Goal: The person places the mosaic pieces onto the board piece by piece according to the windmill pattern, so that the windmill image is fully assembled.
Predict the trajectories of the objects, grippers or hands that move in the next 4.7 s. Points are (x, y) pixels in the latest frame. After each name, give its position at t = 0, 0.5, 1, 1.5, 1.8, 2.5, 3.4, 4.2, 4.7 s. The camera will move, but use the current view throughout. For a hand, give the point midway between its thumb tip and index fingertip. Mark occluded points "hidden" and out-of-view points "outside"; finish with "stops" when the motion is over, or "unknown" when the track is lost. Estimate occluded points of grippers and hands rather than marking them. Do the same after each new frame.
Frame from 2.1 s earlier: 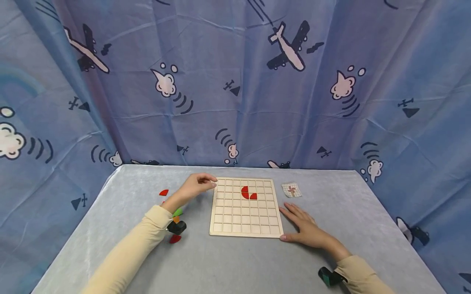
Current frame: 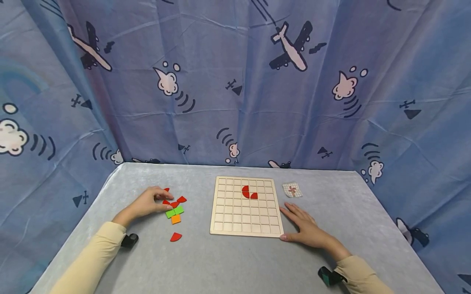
red quarter-circle mosaic piece: (174, 205) (174, 204) (174, 202) (175, 201) (179, 200) (204, 195) (234, 196) (250, 194) (256, 192)
left hand: (181, 203) (184, 203) (183, 204) (185, 203) (189, 201) (212, 196) (242, 195) (259, 193) (265, 192)

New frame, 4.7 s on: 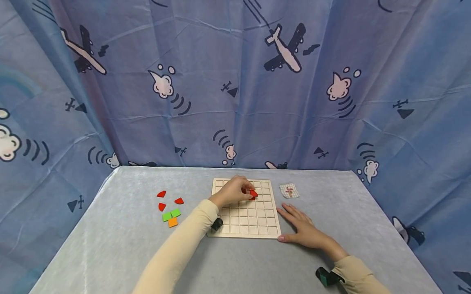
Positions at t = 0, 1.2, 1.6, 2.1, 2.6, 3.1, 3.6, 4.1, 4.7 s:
left hand: (262, 193) (267, 196) (267, 197) (266, 197) (267, 196) (267, 196) (267, 196) (255, 186) (202, 180)

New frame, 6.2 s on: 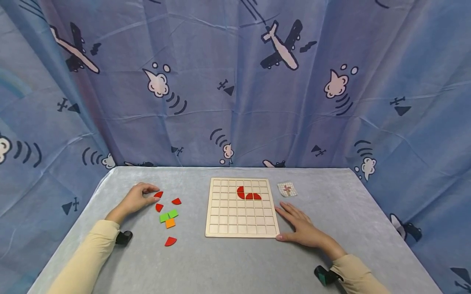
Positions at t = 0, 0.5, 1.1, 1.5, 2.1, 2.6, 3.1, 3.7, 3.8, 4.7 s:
red quarter-circle mosaic piece: (159, 207) (159, 207) (159, 207) (159, 207) (159, 207) (159, 207) (160, 206) (179, 200) (183, 199) (218, 197)
left hand: (168, 193) (168, 193) (168, 192) (169, 192) (167, 206) (168, 209) (169, 206) (189, 202) (193, 201) (227, 198)

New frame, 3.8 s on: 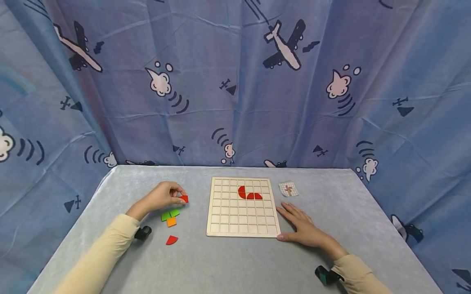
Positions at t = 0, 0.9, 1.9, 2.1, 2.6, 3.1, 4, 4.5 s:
red quarter-circle mosaic piece: (185, 198) (220, 196) (233, 202) stops
left hand: (194, 200) (229, 197) (242, 202) (242, 202) (243, 202) (242, 202) (242, 201) (210, 189)

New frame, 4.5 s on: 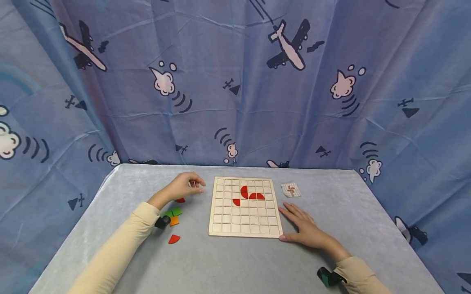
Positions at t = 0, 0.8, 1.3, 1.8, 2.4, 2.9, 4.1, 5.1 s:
red quarter-circle mosaic piece: (180, 201) (180, 201) (180, 200) (181, 199) (197, 199) (219, 201) (244, 202) (244, 201)
left hand: (212, 189) (188, 198) (189, 199) (190, 199) (205, 199) (226, 202) (252, 204) (252, 204)

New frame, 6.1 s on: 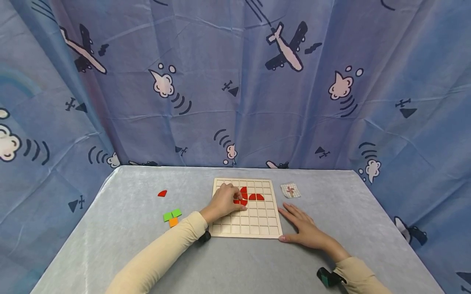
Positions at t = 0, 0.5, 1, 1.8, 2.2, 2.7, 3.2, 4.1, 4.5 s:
left hand: (251, 205) (251, 205) (250, 204) (250, 204) (250, 204) (250, 204) (250, 204) (210, 182) (177, 183)

